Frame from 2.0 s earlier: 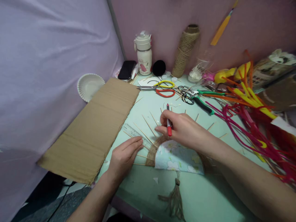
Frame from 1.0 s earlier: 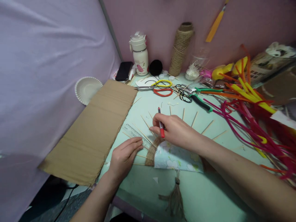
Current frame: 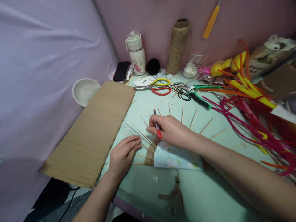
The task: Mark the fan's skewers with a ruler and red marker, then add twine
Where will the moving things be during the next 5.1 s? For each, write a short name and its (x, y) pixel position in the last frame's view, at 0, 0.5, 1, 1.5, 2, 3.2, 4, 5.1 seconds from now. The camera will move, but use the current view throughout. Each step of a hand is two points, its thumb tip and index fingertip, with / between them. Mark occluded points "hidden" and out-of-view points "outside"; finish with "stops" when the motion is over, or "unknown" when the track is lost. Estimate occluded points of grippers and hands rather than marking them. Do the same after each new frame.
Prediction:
clear plastic ruler: (137, 136) (137, 136) (137, 135) (138, 135) (138, 135) (139, 134) (139, 134) (134, 142)
left hand: (139, 145)/(143, 141) (140, 144)/(144, 141) (140, 143)/(144, 141) (140, 144)/(144, 140) (140, 143)/(144, 139) (141, 142)/(145, 139) (141, 142)/(145, 138) (132, 148)/(137, 142)

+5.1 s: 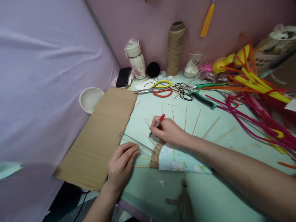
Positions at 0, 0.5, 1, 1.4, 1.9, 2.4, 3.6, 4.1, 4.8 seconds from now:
red marker: (158, 124) (157, 124) (157, 125) (158, 125) (154, 131) (153, 133) (153, 133) (153, 133) (154, 130)
left hand: (136, 151)/(140, 146) (139, 158)/(142, 152) stops
right hand: (152, 129)/(153, 131) (152, 129)/(154, 131) (152, 130)/(154, 132) (152, 130)/(154, 132) (147, 137)/(149, 139) (146, 139)/(149, 141) (147, 138)/(150, 141) (147, 139)/(149, 140) (146, 135)/(149, 137)

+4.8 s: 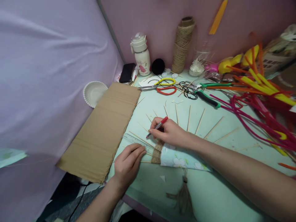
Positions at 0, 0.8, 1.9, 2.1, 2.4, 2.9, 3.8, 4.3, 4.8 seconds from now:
red marker: (158, 126) (162, 136) (181, 134) (177, 122) (164, 103) (169, 105) (168, 105) (169, 106) (166, 111)
clear plastic ruler: (138, 144) (137, 158) (140, 132) (144, 132) (145, 129) (143, 121) stops
blue floral fan with bare skewers and twine tassel: (185, 156) (185, 156) (179, 143) (181, 143) stops
left hand: (143, 153)/(146, 148) (139, 164)/(142, 161) (145, 132)/(147, 130) (147, 125)/(145, 124) (150, 128)/(148, 124) (147, 127)/(148, 125) stops
right hand: (150, 131)/(152, 132) (151, 138)/(149, 137) (169, 148)/(173, 128) (170, 138)/(171, 114) (156, 106)/(156, 111) (161, 106)/(161, 112) (161, 106)/(161, 113) (161, 107)/(161, 114) (159, 113)/(157, 115)

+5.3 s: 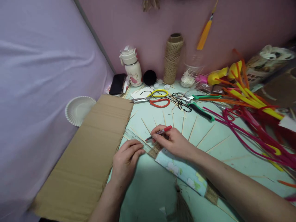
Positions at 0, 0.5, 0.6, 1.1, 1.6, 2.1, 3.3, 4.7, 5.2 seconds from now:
clear plastic ruler: (138, 141) (138, 140) (138, 140) (138, 140) (138, 141) (138, 141) (138, 140) (137, 143) (137, 152)
left hand: (142, 148)/(145, 147) (142, 149)/(145, 148) (142, 148)/(145, 147) (142, 149)/(145, 147) (142, 148)/(145, 146) (142, 148)/(145, 146) (142, 148)/(145, 146) (139, 151)/(142, 148) (138, 157)/(140, 154)
right hand: (154, 135)/(151, 138) (153, 135)/(150, 140) (153, 135)/(151, 140) (153, 135)/(150, 141) (153, 135)/(151, 140) (153, 135)/(151, 142) (154, 135)/(152, 141) (154, 134)/(153, 141) (156, 135)/(156, 141)

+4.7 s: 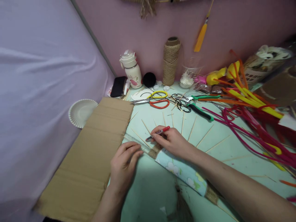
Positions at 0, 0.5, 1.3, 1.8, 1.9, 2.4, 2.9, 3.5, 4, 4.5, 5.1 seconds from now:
red marker: (158, 133) (161, 134) (161, 134) (161, 135) (161, 135) (159, 137) (156, 142) stops
clear plastic ruler: (137, 143) (138, 152) stops
left hand: (139, 151)/(142, 148) (139, 157)/(141, 154) stops
right hand: (154, 135)/(153, 141) (156, 136)/(156, 141) (155, 137)/(156, 142) (155, 137)/(156, 142) (155, 137)/(156, 143) (154, 140)/(153, 143) (151, 145)/(147, 146) stops

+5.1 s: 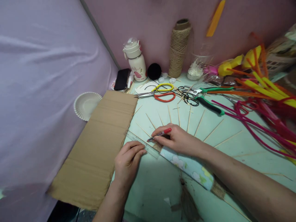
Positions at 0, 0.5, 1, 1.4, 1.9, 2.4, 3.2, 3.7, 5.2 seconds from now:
red marker: (160, 134) (160, 134) (159, 135) (160, 134) (160, 134) (161, 129) (158, 129) (158, 129) (195, 130)
blue floral fan with bare skewers and twine tassel: (186, 162) (186, 162) (186, 162) (186, 162) (186, 162) (186, 162) (186, 162) (186, 162) (195, 160)
left hand: (143, 149)/(146, 147) (143, 149)/(146, 147) (144, 149)/(146, 147) (143, 150)/(145, 148) (143, 149)/(145, 147) (134, 152)/(137, 147) (207, 84)/(209, 79) (212, 76)/(210, 74) (186, 174)/(183, 158)
right hand: (155, 137)/(152, 141) (156, 137)/(151, 139) (155, 138)/(151, 140) (155, 137)/(151, 139) (155, 137)/(151, 139) (156, 131)/(153, 133) (155, 133)/(151, 135) (155, 133)/(152, 137) (189, 127)/(183, 128)

